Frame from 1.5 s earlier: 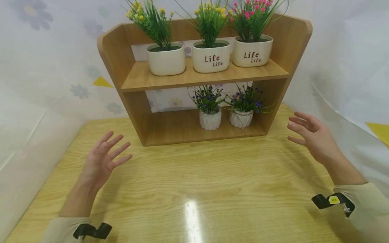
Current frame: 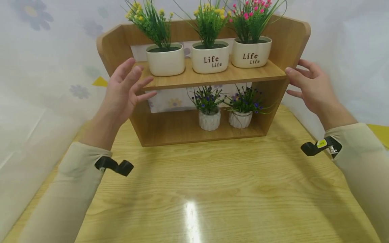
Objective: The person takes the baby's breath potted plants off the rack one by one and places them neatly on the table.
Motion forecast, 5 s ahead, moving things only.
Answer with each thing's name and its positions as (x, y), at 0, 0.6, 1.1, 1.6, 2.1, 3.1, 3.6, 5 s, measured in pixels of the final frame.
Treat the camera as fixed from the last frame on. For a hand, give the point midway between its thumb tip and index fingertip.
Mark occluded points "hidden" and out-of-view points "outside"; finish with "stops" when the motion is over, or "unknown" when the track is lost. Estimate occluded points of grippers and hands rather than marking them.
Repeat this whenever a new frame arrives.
yellow baby's breath plant in plain white oval pot: (165, 55) (165, 55) (165, 55) (165, 55) (166, 55) (164, 54) (163, 55) (155, 82)
left hand: (138, 63) (141, 45) (146, 45) (151, 46) (157, 50) (157, 50) (155, 51) (144, 81)
right hand: (293, 65) (287, 57) (284, 63) (284, 64) stops

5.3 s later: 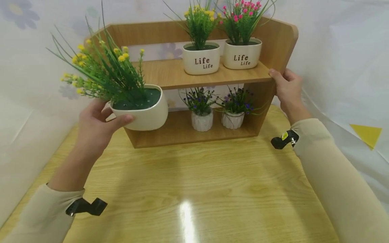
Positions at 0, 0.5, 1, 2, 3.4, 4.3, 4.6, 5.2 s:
yellow baby's breath plant in plain white oval pot: (139, 103) (134, 126) (124, 138) (89, 158) (80, 164) (77, 166) (75, 168) (75, 168)
left hand: (128, 102) (124, 128) (112, 141) (80, 159) (71, 164) (65, 168) (63, 175) (76, 192)

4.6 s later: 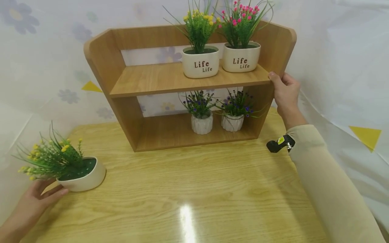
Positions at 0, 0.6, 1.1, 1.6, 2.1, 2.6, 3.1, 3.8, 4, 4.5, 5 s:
left hand: (63, 179) (75, 196) (117, 179) (155, 158) (176, 136) (187, 105) (188, 64) (183, 53) (185, 50) (192, 53) (193, 54)

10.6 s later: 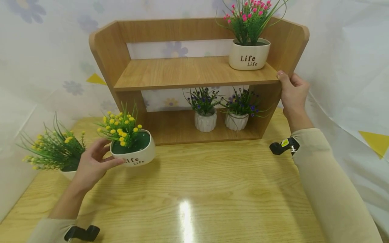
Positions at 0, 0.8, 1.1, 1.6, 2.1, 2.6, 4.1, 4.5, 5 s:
yellow baby's breath plant in white 'Life Life' pot: (132, 145) (128, 155) (132, 157) (134, 157) (132, 156) stops
left hand: (121, 149) (118, 156) (122, 157) (124, 157) (122, 157) (123, 158) (145, 182) (172, 172) (193, 156)

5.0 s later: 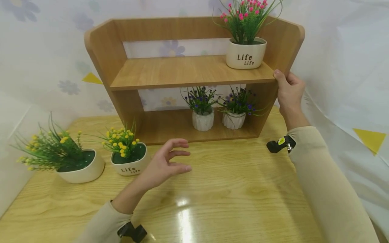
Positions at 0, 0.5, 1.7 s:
left hand: (191, 154) (205, 131) (230, 60)

